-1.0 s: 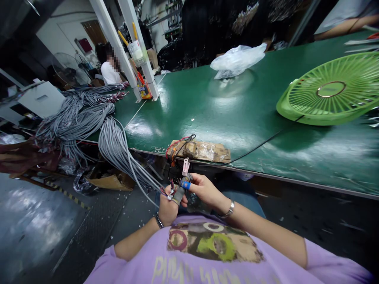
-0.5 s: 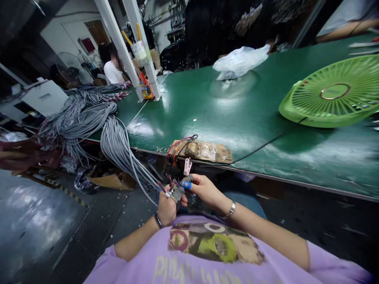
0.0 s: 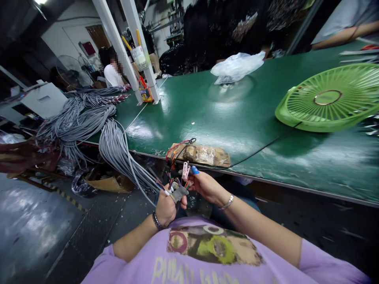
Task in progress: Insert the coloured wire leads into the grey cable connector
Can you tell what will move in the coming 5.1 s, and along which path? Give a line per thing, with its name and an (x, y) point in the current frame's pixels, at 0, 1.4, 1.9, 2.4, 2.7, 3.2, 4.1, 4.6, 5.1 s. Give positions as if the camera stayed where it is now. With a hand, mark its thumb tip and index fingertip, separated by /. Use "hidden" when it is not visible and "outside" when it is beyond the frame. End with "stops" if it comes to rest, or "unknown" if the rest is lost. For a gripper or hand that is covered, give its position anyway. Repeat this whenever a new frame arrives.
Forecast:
right hand: (191, 168)/(186, 178) (191, 164)/(184, 172) (191, 162)/(183, 169) (188, 174)/(182, 181) (183, 187)/(182, 191) (184, 187)/(188, 192) (191, 166)/(187, 176) (192, 163)/(183, 171) (189, 166)/(184, 171)

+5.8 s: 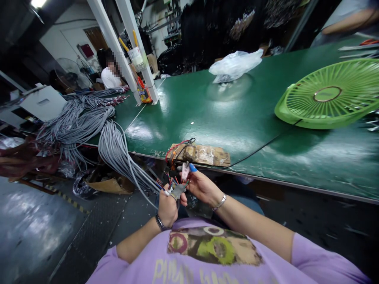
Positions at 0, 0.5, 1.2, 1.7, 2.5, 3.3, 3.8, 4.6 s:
right hand: (189, 164)/(183, 170) (184, 188)/(183, 190) (184, 186)/(188, 190) (183, 187)/(186, 191) (184, 185)/(186, 191) (188, 162)/(182, 170) (190, 161)/(182, 169) (188, 166)/(183, 171)

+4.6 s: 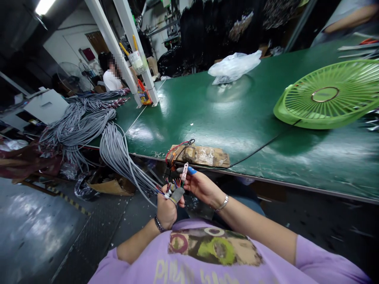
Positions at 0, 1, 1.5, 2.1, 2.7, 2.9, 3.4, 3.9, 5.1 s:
right hand: (187, 167)/(182, 172) (186, 167)/(182, 169) (187, 166)/(183, 169) (182, 187)/(183, 187) (188, 176)/(186, 179) (189, 166)/(185, 173) (186, 165)/(184, 170) (187, 167)/(182, 171) (194, 169)/(188, 177)

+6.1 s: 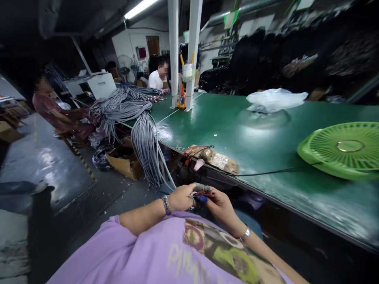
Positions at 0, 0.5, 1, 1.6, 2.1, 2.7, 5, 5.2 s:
bundle of grey cables with coloured leads: (147, 151) (148, 148) (153, 139) (154, 137) (154, 135) (155, 135) hidden hidden
left hand: (198, 200)/(205, 192) (185, 177)/(189, 174) (198, 185)/(196, 188) (196, 178)/(193, 193) (195, 174)/(191, 178) (198, 182)/(195, 187) unknown
right hand: (199, 197)/(196, 193) (205, 194)/(200, 194) (199, 181)/(200, 185) (198, 176)/(197, 182) (201, 178)/(200, 183) (196, 178)/(194, 179) (191, 185)/(192, 183) (191, 185)/(194, 184)

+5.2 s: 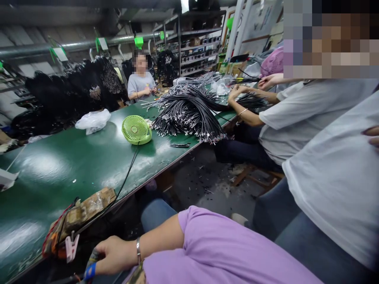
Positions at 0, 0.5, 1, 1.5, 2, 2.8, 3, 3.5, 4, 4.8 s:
right hand: outside/(91, 272) (89, 257)/(96, 249) (100, 246)/(104, 248) (90, 254)/(95, 263) outside/(86, 278) (82, 242)/(87, 252) (68, 247)/(74, 259) (64, 242)/(73, 253) (70, 238)/(77, 250) (77, 229)/(69, 252)

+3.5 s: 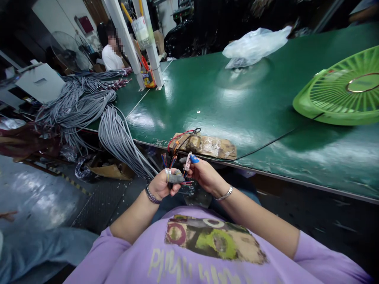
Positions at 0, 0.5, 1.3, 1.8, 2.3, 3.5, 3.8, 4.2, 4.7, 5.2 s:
left hand: (181, 175)/(180, 180) (184, 174)/(183, 180) (185, 178)/(183, 182) (186, 175)/(182, 181) (186, 176)/(183, 181) (185, 176)/(181, 182) (183, 176)/(180, 182) (184, 173)/(182, 178) (184, 174)/(182, 180) (187, 183)/(185, 188)
right hand: (190, 155)/(188, 165) (194, 156)/(189, 166) (197, 153)/(185, 162) (194, 155)/(186, 163) (195, 152)/(186, 160) (196, 153)/(186, 161) (191, 159)/(186, 163) (193, 157)/(186, 163) (195, 155)/(187, 161) (188, 183)/(187, 184)

